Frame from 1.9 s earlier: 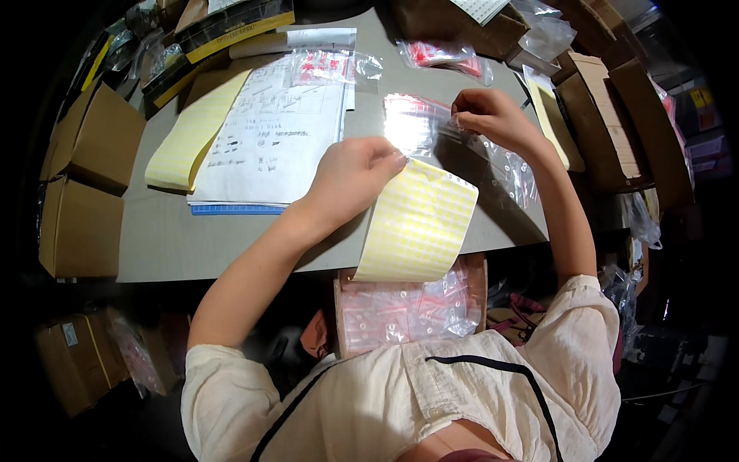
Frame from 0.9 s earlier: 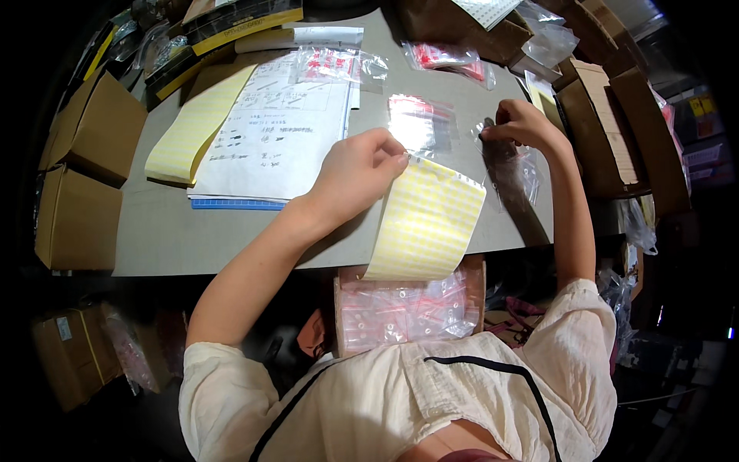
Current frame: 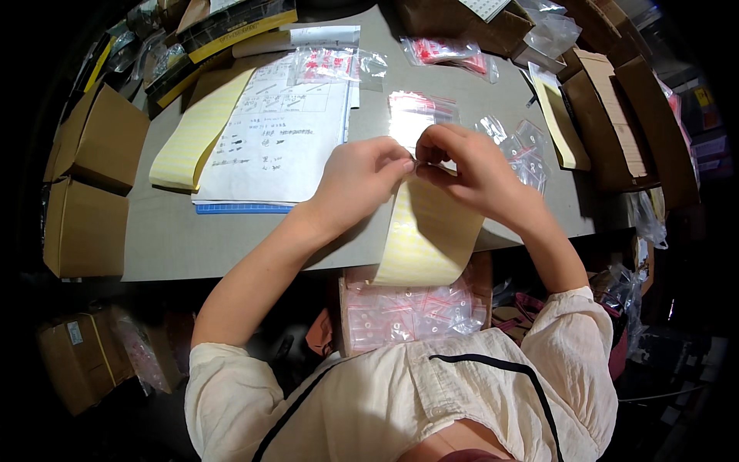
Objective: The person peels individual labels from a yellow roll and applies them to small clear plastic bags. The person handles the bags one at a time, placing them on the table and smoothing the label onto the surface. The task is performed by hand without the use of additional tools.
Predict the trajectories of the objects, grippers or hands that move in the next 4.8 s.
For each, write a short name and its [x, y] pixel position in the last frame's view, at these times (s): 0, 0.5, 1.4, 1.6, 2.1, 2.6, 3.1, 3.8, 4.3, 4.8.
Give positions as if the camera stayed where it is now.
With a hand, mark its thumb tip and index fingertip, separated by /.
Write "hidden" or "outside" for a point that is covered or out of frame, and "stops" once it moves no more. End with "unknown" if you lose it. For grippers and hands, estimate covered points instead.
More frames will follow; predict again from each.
yellow label sheet: [428, 229] [443, 220] [443, 221] [441, 217] [414, 231] [405, 232] [407, 227] [407, 223] [404, 226] [397, 217]
small clear zip bag: [439, 120] [439, 120] [446, 125] [488, 136] [507, 131] [507, 131] hidden hidden hidden hidden
small clear zip bag: hidden hidden hidden [453, 133] [453, 133] [453, 133] [460, 132] [468, 134] [484, 129] [484, 129]
left hand: [407, 165]/[405, 167] [404, 162]/[405, 169] [405, 159]/[404, 168] [403, 157]/[402, 164] [420, 180]/[417, 170] [420, 182]/[411, 177] [416, 177]/[406, 172] [412, 171]/[401, 166] [413, 176]/[405, 169] [400, 159]/[388, 154]
right hand: [427, 171]/[424, 154] [446, 155]/[443, 141] [455, 117]/[457, 106] [486, 128]/[500, 121] [452, 199]/[461, 191] [448, 194]/[443, 177] [461, 129]/[469, 120] [467, 121]/[484, 105] [460, 181]/[457, 170] [456, 171]/[450, 157]

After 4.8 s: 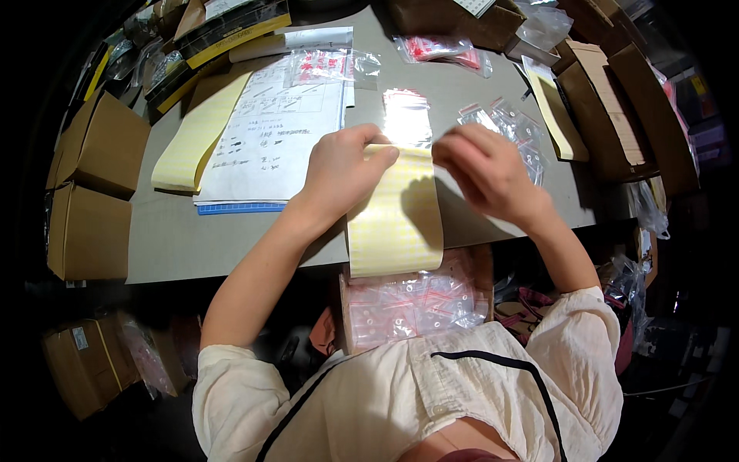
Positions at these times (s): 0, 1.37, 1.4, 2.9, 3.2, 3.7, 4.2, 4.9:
yellow label sheet: [395, 213] [406, 233] [405, 233] [401, 223] [406, 225] [406, 226] [415, 215] [432, 213]
small clear zip bag: [409, 118] [439, 126] [438, 125] hidden hidden hidden hidden hidden
left hand: [395, 155]/[384, 151] [414, 181]/[406, 170] [414, 181]/[405, 169] [376, 156]/[375, 150] [396, 164]/[395, 156] [412, 170]/[401, 163] [396, 155]/[389, 153] [405, 163]/[404, 155]
right hand: [451, 164]/[443, 150] [458, 137]/[462, 127] [458, 136]/[460, 125] [404, 173]/[414, 163] [432, 181]/[434, 176] [432, 175]/[437, 161] [449, 129]/[454, 122] [430, 119]/[437, 109]

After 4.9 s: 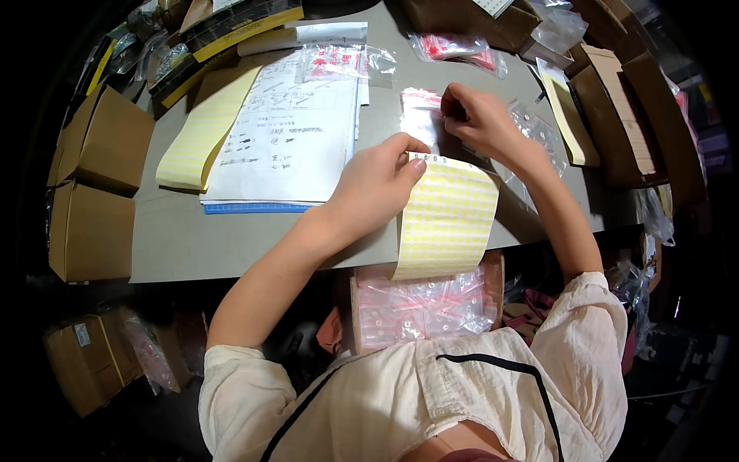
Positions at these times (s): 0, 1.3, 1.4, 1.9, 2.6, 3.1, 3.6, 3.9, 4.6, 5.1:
yellow label sheet: [447, 217] [449, 220] [446, 224] [430, 230] [437, 227] [437, 225] [431, 229] [450, 228] [436, 227] [432, 226]
small clear zip bag: [447, 127] [504, 125] [504, 125] hidden hidden hidden hidden hidden hidden hidden
small clear zip bag: hidden [461, 135] [461, 135] [461, 135] [476, 134] [480, 128] hidden hidden hidden hidden
left hand: [422, 165]/[421, 157] [422, 163]/[419, 162] [422, 166]/[415, 166] [418, 164]/[406, 170] [424, 166]/[409, 169] [422, 163]/[408, 165] [424, 157]/[417, 163] [418, 164]/[423, 173] [416, 155]/[411, 166] [415, 154]/[411, 163]
right hand: [446, 121]/[453, 111] [507, 152]/[500, 138] [479, 161]/[474, 144] [455, 184]/[451, 175] [476, 125]/[485, 116] [474, 123]/[490, 109] [438, 161]/[435, 147] [439, 167]/[439, 156] [442, 168]/[442, 156] [443, 173]/[439, 154]

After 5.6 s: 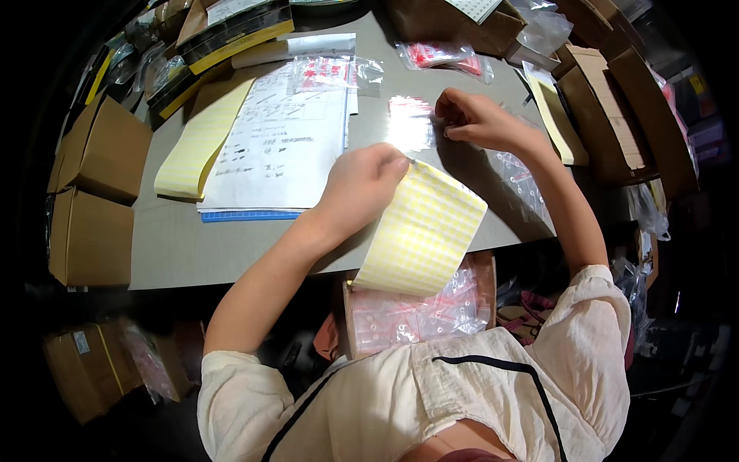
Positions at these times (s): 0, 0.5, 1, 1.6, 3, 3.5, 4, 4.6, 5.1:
yellow label sheet: [420, 229] [419, 222] [413, 219] [408, 216] [416, 214] [411, 215] [428, 208] [426, 211] [433, 213]
small clear zip bag: [446, 129] [474, 121] [474, 121] hidden hidden hidden hidden hidden hidden
small clear zip bag: hidden [418, 125] [418, 125] [418, 125] [489, 136] [482, 129] hidden hidden hidden
small clear zip bag: hidden hidden hidden hidden [448, 124] [448, 124] [448, 124] [465, 122] hidden
left hand: [405, 162]/[397, 168] [399, 153]/[395, 156] [407, 165]/[393, 166] [394, 155]/[378, 163] [404, 156]/[391, 156] [400, 158]/[388, 159] [395, 152]/[382, 156] [400, 156]/[387, 162] [407, 157]/[405, 155]
right hand: [450, 130]/[445, 112] [464, 170]/[464, 162] [457, 177]/[456, 163] [454, 147]/[449, 134] [486, 123]/[497, 117] [464, 176]/[464, 165] [460, 134]/[462, 125] [462, 109]/[467, 100] [450, 120]/[457, 103]

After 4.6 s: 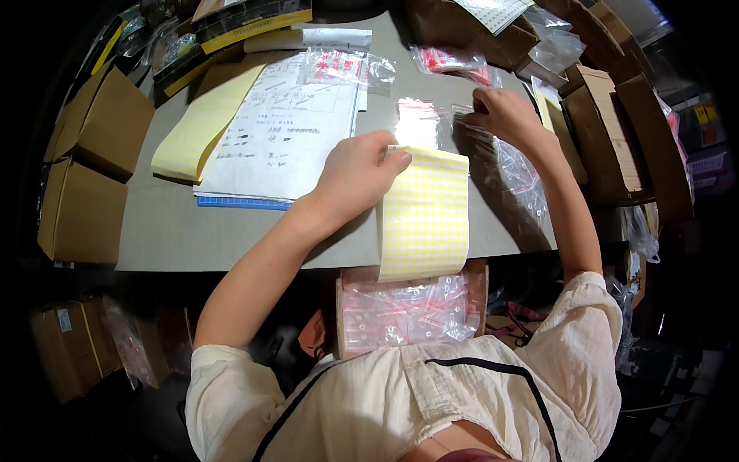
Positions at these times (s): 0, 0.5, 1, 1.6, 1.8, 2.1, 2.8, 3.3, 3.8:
yellow label sheet: [425, 214] [432, 216] [414, 223] [415, 233] [421, 224] [403, 233] [406, 231] [411, 252] [411, 249]
small clear zip bag: hidden hidden hidden hidden hidden [422, 125] [422, 125] [454, 156] [458, 164]
left hand: [405, 157]/[391, 161] [412, 158]/[409, 156] [414, 157]/[399, 161] [423, 169]/[415, 173] [420, 167]/[410, 170] [422, 171]/[410, 171] [418, 174]/[417, 168] [422, 200]/[419, 191] [422, 197]/[416, 188]
right hand: [468, 116]/[474, 108] [455, 126]/[464, 110] [426, 159]/[424, 141] [439, 166]/[439, 158] [441, 167]/[441, 152] [438, 175]/[439, 160] [450, 133]/[446, 138] [468, 168]/[467, 157] [466, 172]/[463, 162]

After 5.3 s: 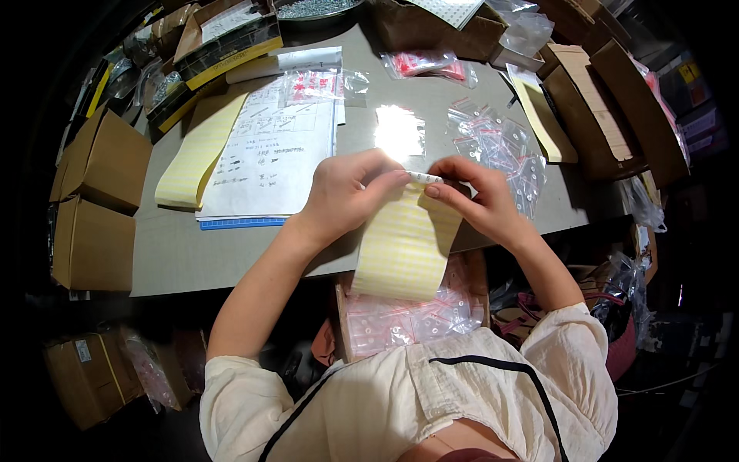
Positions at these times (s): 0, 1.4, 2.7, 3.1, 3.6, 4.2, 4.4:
small clear zip bag: [404, 133] [461, 149] hidden hidden hidden hidden hidden
small clear zip bag: hidden hidden [415, 133] [429, 132] [430, 135] hidden hidden
left hand: [404, 179]/[398, 176] [387, 168]/[384, 164] [386, 163]/[372, 169] [384, 161]/[376, 163] [385, 163]/[380, 163] [389, 157]/[379, 161] [393, 160]/[385, 162]
right hand: [434, 193]/[435, 179] [458, 144]/[474, 137] [414, 183]/[415, 172] [432, 128]/[436, 121] [426, 125]/[424, 113] [411, 153]/[416, 144] [402, 164]/[403, 153]

